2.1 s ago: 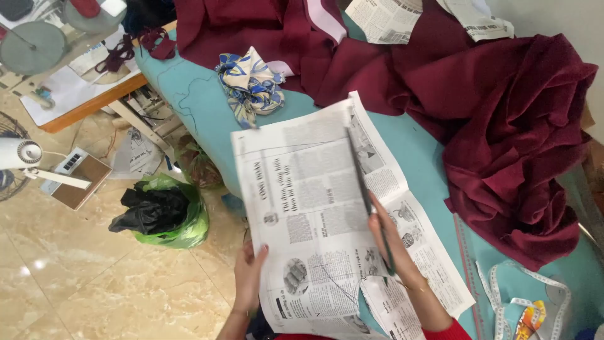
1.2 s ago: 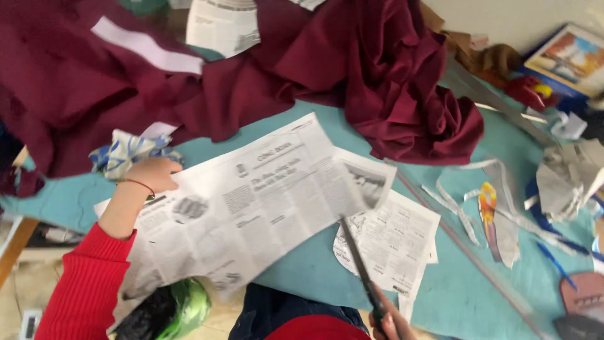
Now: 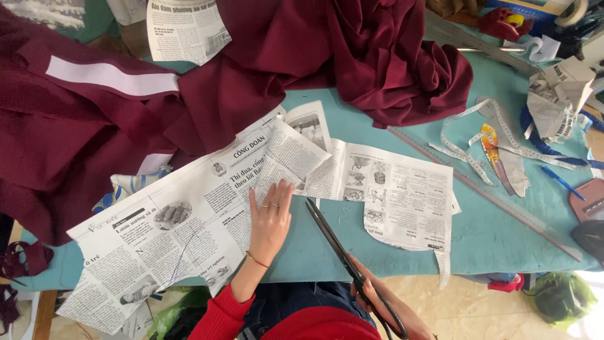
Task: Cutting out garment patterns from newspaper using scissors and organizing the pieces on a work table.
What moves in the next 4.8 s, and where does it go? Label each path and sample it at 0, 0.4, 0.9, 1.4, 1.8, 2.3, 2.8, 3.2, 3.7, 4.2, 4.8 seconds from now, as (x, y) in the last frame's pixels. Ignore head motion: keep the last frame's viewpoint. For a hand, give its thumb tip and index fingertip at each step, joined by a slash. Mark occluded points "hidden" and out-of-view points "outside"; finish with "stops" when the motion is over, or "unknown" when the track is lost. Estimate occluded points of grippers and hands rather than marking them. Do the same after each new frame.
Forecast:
large black tailor's scissors: (355, 272) (368, 265) (441, 270) (404, 268) (443, 270) (428, 299) (406, 283) (398, 274) (393, 270) stops
newspaper pattern piece with headline: (193, 222) (198, 219) (213, 217) (211, 212) (226, 216) (252, 199) stops
long newspaper offcut strip: (377, 184) (377, 184) (410, 169) (391, 170) (428, 173) (457, 188) stops
left hand: (286, 206)/(290, 184) (281, 203)/(291, 180) (311, 218)/(320, 197) (303, 209)/(309, 188) (315, 220)/(327, 197) (338, 234)/(336, 209) (348, 194)/(374, 188) (347, 195)/(368, 187) (347, 197)/(367, 184) stops
right hand: (361, 277)/(348, 255) (379, 268)/(363, 246) (450, 282)/(446, 264) (422, 273)/(404, 253) (451, 280)/(448, 258) (449, 326)/(433, 296) (412, 301)/(403, 272) (401, 287)/(394, 259) (393, 283)/(391, 256) stops

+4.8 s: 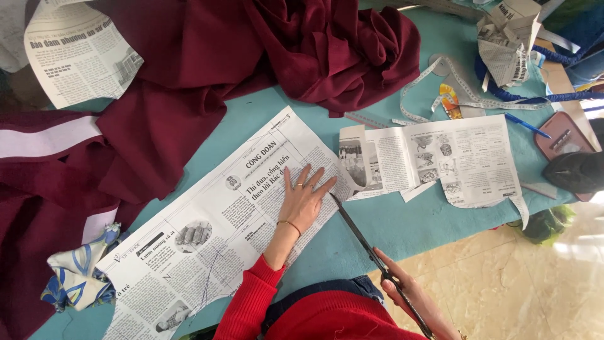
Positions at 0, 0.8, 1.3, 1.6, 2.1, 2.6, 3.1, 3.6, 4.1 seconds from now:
large black tailor's scissors: (378, 262) (367, 244) (360, 232) (361, 233) (357, 230) (354, 223) (352, 218) (342, 202) (333, 190)
left hand: (319, 198)/(335, 177) (311, 187)/(314, 163) (304, 187)/(308, 162) (309, 183)/(310, 173) (308, 182)/(309, 177) (304, 182)/(306, 177) stops
right hand: (383, 278)/(376, 249) (373, 260)/(365, 232) (365, 248)/(358, 221) (367, 249)/(358, 222) (363, 246)/(356, 219) (358, 237)/(351, 209) (354, 230)/(347, 201) (344, 215)/(336, 189) (335, 200)/(326, 177)

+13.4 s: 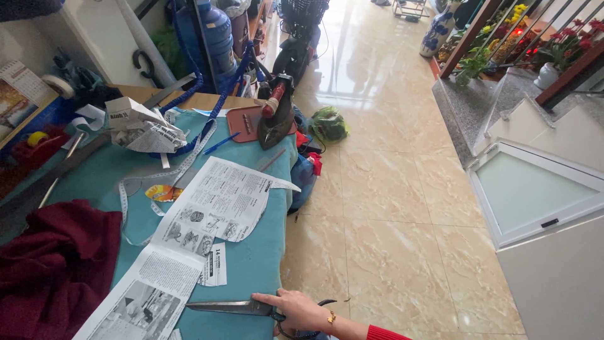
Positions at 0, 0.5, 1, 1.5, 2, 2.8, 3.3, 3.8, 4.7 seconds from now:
large black tailor's scissors: (257, 309) (259, 306) (263, 300) (264, 295) (267, 305) outside outside outside outside
right hand: (275, 330)/(253, 294) (279, 329)/(255, 291) (276, 327)/(257, 286) (276, 321)/(256, 282) (273, 316)/(260, 301) outside outside outside outside

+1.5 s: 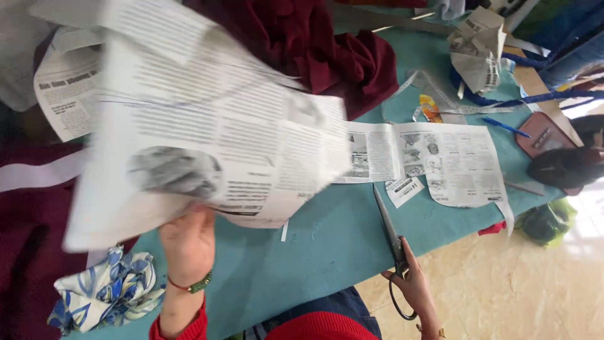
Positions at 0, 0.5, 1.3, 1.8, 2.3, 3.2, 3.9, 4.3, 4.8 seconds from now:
large black tailor's scissors: (397, 250) (394, 258) (371, 287) (382, 290) (370, 276) (367, 275) (368, 273) (374, 286) (367, 284)
newspaper pattern piece with headline: (203, 127) (242, 211) (246, 218) (256, 227) stops
left hand: (198, 209)/(189, 195) (232, 259)/(191, 237) (280, 319)/(296, 278) (315, 318)/(325, 292) (320, 318)/(327, 297) (318, 317)/(326, 297) stops
right hand: (383, 272)/(402, 237) (392, 270)/(389, 249) (389, 294)/(364, 282) (398, 294)/(368, 282) (387, 288)/(362, 268) (374, 291)/(354, 265) (375, 289)/(355, 263) (387, 293)/(360, 275) (375, 300)/(356, 272)

